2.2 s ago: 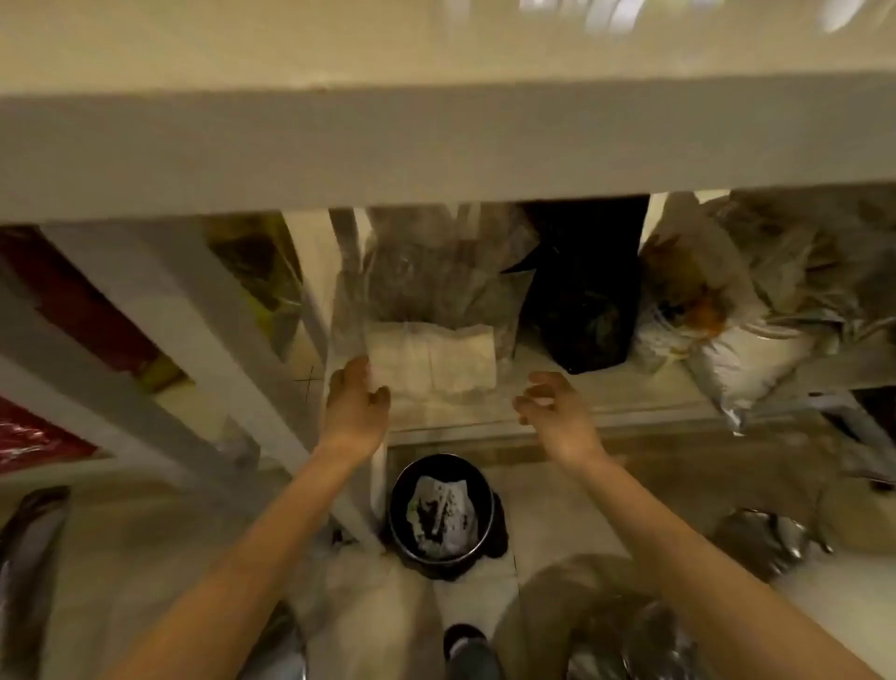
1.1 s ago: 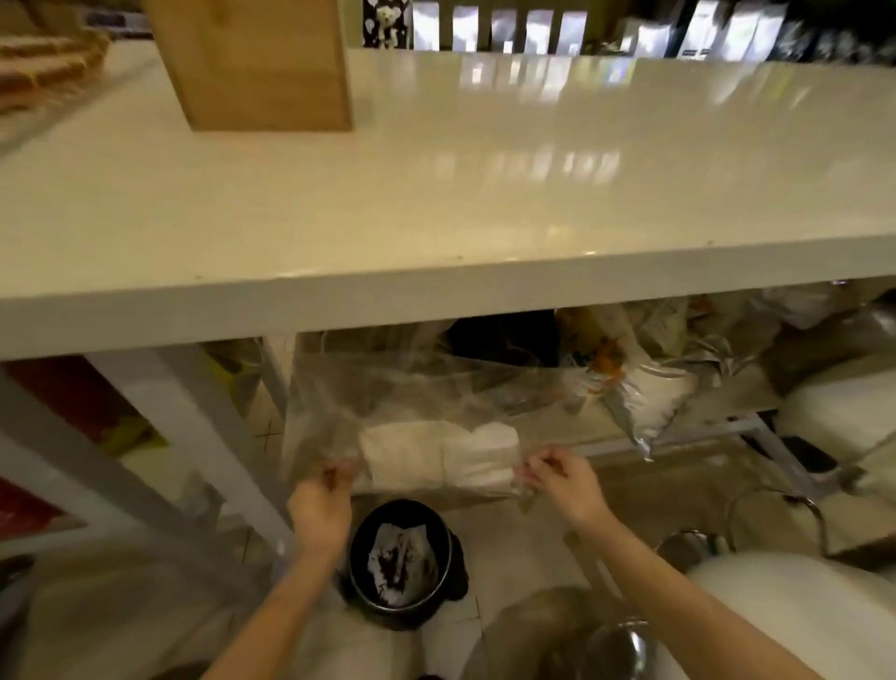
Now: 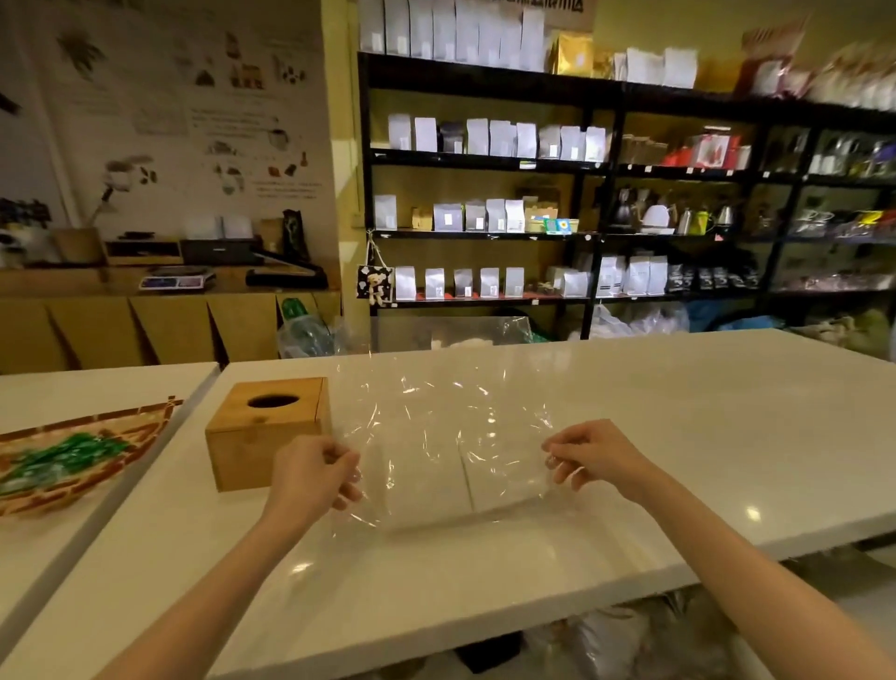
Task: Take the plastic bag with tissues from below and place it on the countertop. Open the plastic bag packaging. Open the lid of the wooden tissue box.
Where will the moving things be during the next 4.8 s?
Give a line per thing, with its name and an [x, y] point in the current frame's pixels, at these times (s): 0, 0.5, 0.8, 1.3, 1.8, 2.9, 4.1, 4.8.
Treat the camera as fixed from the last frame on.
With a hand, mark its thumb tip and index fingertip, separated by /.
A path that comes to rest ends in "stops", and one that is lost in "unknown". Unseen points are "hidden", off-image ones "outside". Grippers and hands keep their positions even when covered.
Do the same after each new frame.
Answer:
clear plastic bag: [441, 428] [441, 449] [441, 447] [432, 456] [436, 474] [442, 490] [442, 490] [432, 475]
stack of white tissues: [424, 481] [424, 464] [431, 471] [425, 476] [425, 476] [410, 445] stops
stack of white tissues: [504, 470] [485, 447] [486, 446] [487, 454] [485, 451] hidden hidden [459, 433]
wooden tissue box lid with oval hole: [272, 402] [272, 402] [272, 402] [272, 402] [272, 402] [272, 402] [280, 356] [277, 355]
left hand: [353, 455]/[358, 470] [364, 463]/[353, 482] [432, 398]/[418, 399] [472, 397]/[491, 427] [461, 428]/[465, 429] [299, 405]/[286, 369] [250, 352]/[246, 359] [453, 523]/[456, 490]
right hand: [550, 452]/[545, 455] [531, 444]/[528, 447] [522, 441]/[525, 439] [524, 423]/[526, 421] [531, 407]/[530, 450] [334, 410]/[333, 382] [307, 333]/[302, 351] [429, 447]/[470, 435]

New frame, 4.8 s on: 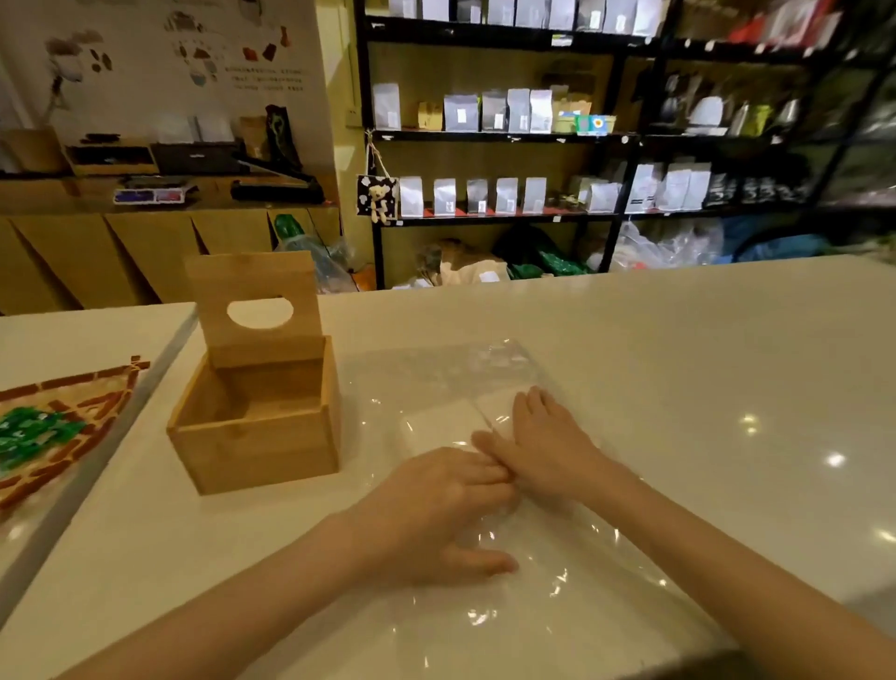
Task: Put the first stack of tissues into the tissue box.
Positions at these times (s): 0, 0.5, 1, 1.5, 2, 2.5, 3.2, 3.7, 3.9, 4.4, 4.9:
clear plastic bag: [483, 484] [524, 488] [530, 501] [498, 477] [503, 476] [495, 472] [458, 445] stops
stack of white tissues: [441, 432] [441, 432] [441, 432] [479, 462] [547, 566] [671, 648] [431, 409] [273, 364] [261, 363] [268, 373] [280, 397]
stack of white tissues: [507, 409] [525, 402] stops
left hand: [520, 561]/[513, 498] [587, 563]/[579, 497] [564, 479]/[584, 445] [437, 403]/[442, 400] [474, 464]/[460, 405] [479, 473]/[464, 406] [395, 419]/[403, 406] [245, 348]/[224, 352] [219, 329]/[221, 355] [237, 355]/[229, 364] [246, 389]/[231, 397]
right hand: [472, 435]/[517, 406] [531, 406]/[536, 363] [565, 532]/[519, 476] [475, 512]/[468, 447] [557, 679]/[537, 539] [714, 634]/[699, 595] [473, 388]/[433, 374] [314, 343]/[312, 346] [299, 333]/[309, 343] [306, 343]/[318, 346] [311, 372]/[322, 378]

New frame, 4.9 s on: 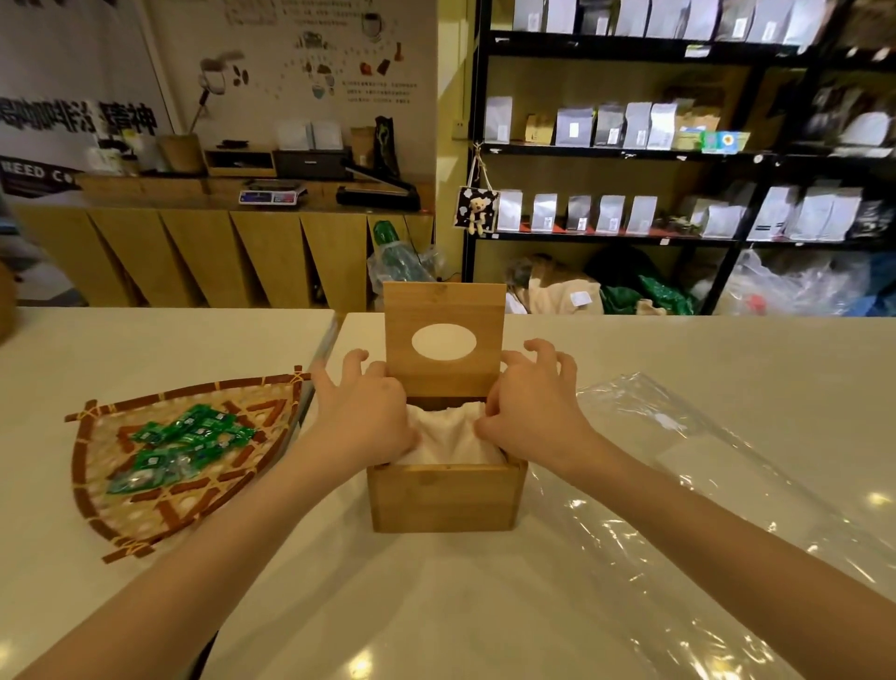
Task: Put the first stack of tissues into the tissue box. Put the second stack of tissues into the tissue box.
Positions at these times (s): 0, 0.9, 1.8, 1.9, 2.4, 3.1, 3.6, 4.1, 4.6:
clear plastic bag: [693, 533] [693, 533] [693, 533] [693, 533] [723, 571] [671, 565] [649, 545] [670, 551] [692, 560]
stack of white tissues: [721, 470] [721, 470] [721, 470] [721, 470] [721, 470] [721, 483] [811, 594] outside [881, 565]
left hand: [415, 422]/[397, 427] [370, 434]/[386, 414] outside outside outside [668, 448]/[682, 425] [695, 479]/[698, 440] [731, 513]/[705, 448] outside
right hand: [482, 412]/[489, 417] [507, 441]/[501, 428] [885, 504]/[849, 488] outside outside [750, 546]/[728, 488] outside/[831, 586] outside outside

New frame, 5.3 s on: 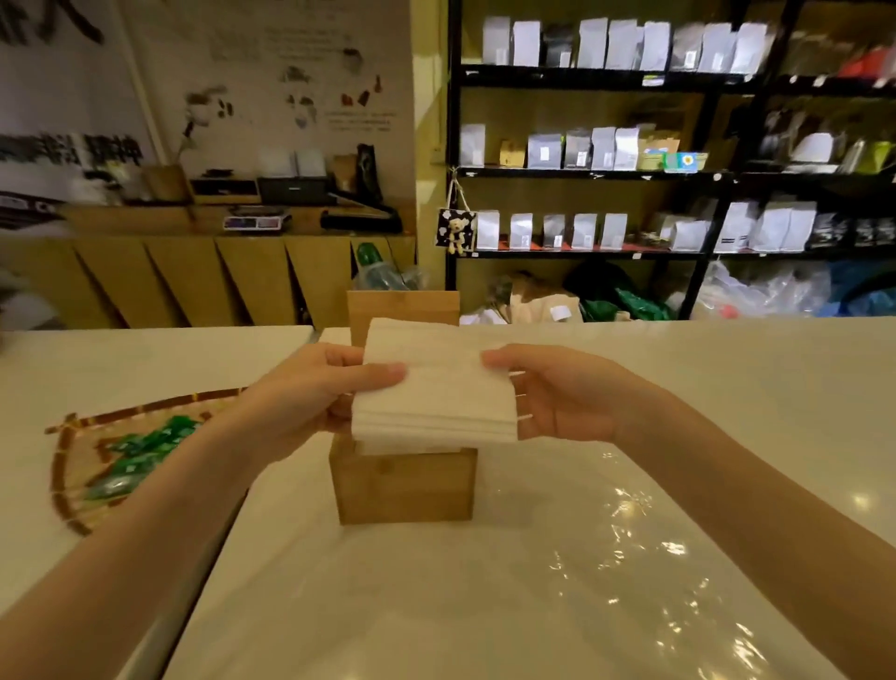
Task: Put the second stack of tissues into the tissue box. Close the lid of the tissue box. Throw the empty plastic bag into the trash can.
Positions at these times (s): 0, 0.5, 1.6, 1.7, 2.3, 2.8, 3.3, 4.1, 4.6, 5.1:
clear plastic bag: [630, 561] [630, 561] [630, 561] [630, 561] [630, 561] [630, 561] [630, 561] [630, 561] [630, 561] [664, 560]
stack of white tissues: [437, 381] [408, 403] [411, 427] [409, 427] [406, 425] [406, 432] [402, 414] [402, 414] [402, 414] hidden
wooden tissue box lid with oval hole: [403, 308] [403, 308] [403, 308] [403, 308] [403, 308] [403, 308] [393, 334] [398, 406] stops
left hand: [411, 377]/[418, 384] [367, 371]/[361, 382] [370, 411]/[357, 420] [369, 410]/[358, 415] [376, 442]/[375, 405] [359, 443]/[372, 422] [387, 342]/[382, 263] [399, 448]/[396, 426] [558, 532]/[528, 528] [585, 551]/[533, 498]
right hand: [476, 362]/[465, 366] [436, 373]/[442, 379] [433, 393]/[446, 394] [433, 392]/[445, 396] [440, 443]/[438, 411] [442, 452]/[450, 429] [435, 341]/[411, 273] [427, 446]/[434, 429] [612, 431]/[601, 410] [711, 477]/[717, 459]

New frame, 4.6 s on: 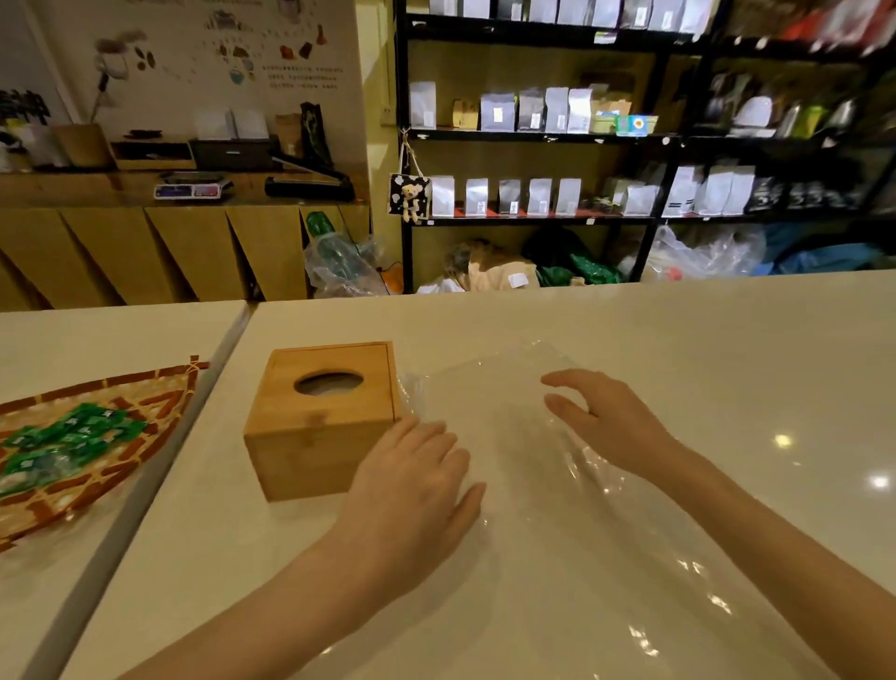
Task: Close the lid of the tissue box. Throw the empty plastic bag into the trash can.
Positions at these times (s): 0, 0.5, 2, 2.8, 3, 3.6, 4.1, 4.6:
clear plastic bag: [574, 505] [603, 518] [702, 314] [660, 444] [715, 480] hidden outside outside
left hand: [485, 497]/[460, 495] [517, 512]/[471, 464] [414, 228]/[475, 262] [534, 406]/[545, 370] [565, 504]/[542, 423] outside outside outside
right hand: [546, 395]/[538, 375] [640, 434]/[647, 417] [746, 284]/[739, 277] [684, 404]/[657, 389] [685, 430]/[674, 413] outside outside outside

